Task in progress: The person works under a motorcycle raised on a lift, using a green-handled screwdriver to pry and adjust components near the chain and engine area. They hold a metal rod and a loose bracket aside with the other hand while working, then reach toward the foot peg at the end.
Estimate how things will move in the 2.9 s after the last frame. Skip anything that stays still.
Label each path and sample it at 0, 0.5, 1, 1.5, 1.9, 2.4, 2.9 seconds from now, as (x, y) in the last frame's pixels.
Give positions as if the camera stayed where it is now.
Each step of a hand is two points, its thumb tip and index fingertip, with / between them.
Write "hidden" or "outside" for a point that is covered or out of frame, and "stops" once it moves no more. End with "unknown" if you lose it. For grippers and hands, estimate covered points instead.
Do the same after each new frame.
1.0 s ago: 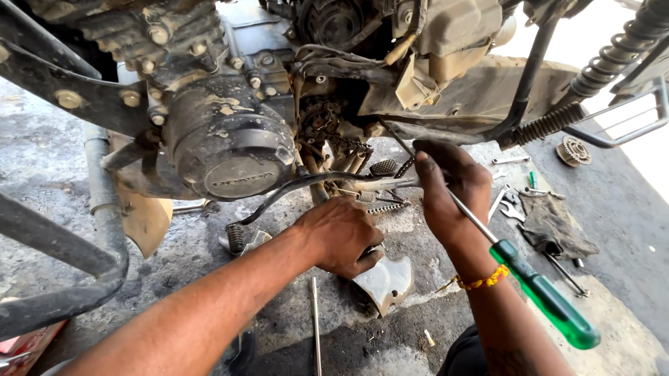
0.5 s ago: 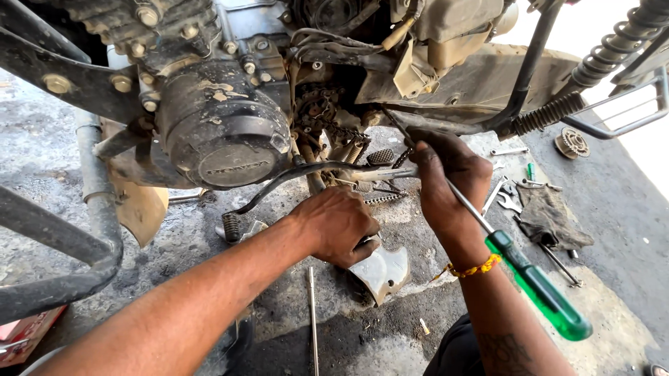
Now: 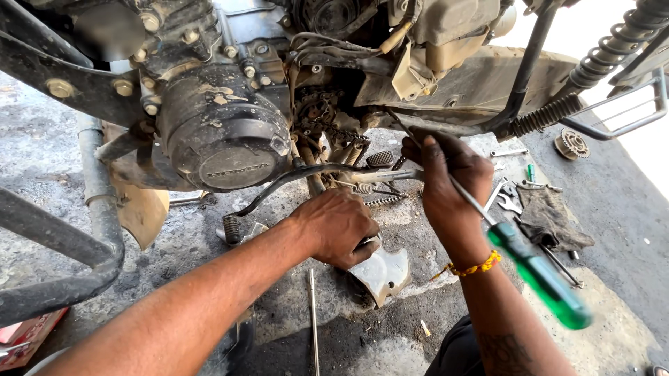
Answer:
green-handled screwdriver: (494, 226) (504, 224) (511, 223) (506, 219) (479, 233) (444, 239) (458, 231)
motorcycle drive chain: (399, 163) (397, 164) (395, 163) (398, 162) (372, 158) (353, 139) (353, 142)
right hand: (428, 141)/(417, 132) (431, 140)/(418, 133) (430, 139)/(416, 131) (436, 137)/(419, 131) (397, 154)/(384, 150) (381, 150)/(375, 141) (369, 158)/(365, 153)

